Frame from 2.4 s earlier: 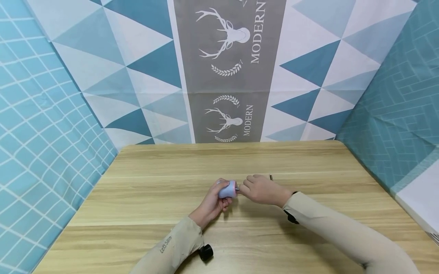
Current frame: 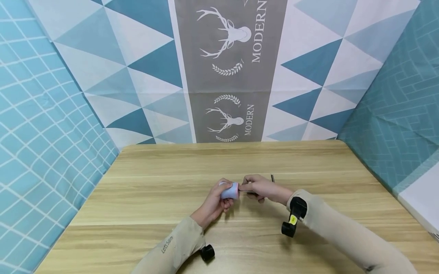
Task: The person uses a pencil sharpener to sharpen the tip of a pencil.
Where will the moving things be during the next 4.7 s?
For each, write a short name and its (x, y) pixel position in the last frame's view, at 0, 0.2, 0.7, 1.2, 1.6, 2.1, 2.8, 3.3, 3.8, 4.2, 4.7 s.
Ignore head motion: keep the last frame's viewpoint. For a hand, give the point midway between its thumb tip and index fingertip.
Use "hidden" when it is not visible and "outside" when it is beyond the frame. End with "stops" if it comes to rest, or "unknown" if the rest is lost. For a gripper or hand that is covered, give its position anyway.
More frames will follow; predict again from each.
green pencil: (251, 193) (250, 189) (240, 187) (247, 189) (252, 190) (239, 188) (248, 190) (257, 185) (279, 167) (288, 171) (288, 173)
right hand: (238, 191) (240, 193) (241, 192) (239, 190) (241, 191) (239, 193) (250, 193) (257, 186) (276, 165) (286, 169) (287, 175)

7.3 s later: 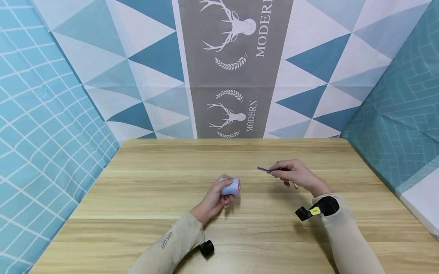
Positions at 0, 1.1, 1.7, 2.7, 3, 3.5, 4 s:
black striped pencil: (274, 170) (253, 185) (246, 183) (248, 187) (242, 187) (250, 189) (246, 185)
right hand: (268, 174) (242, 189) stops

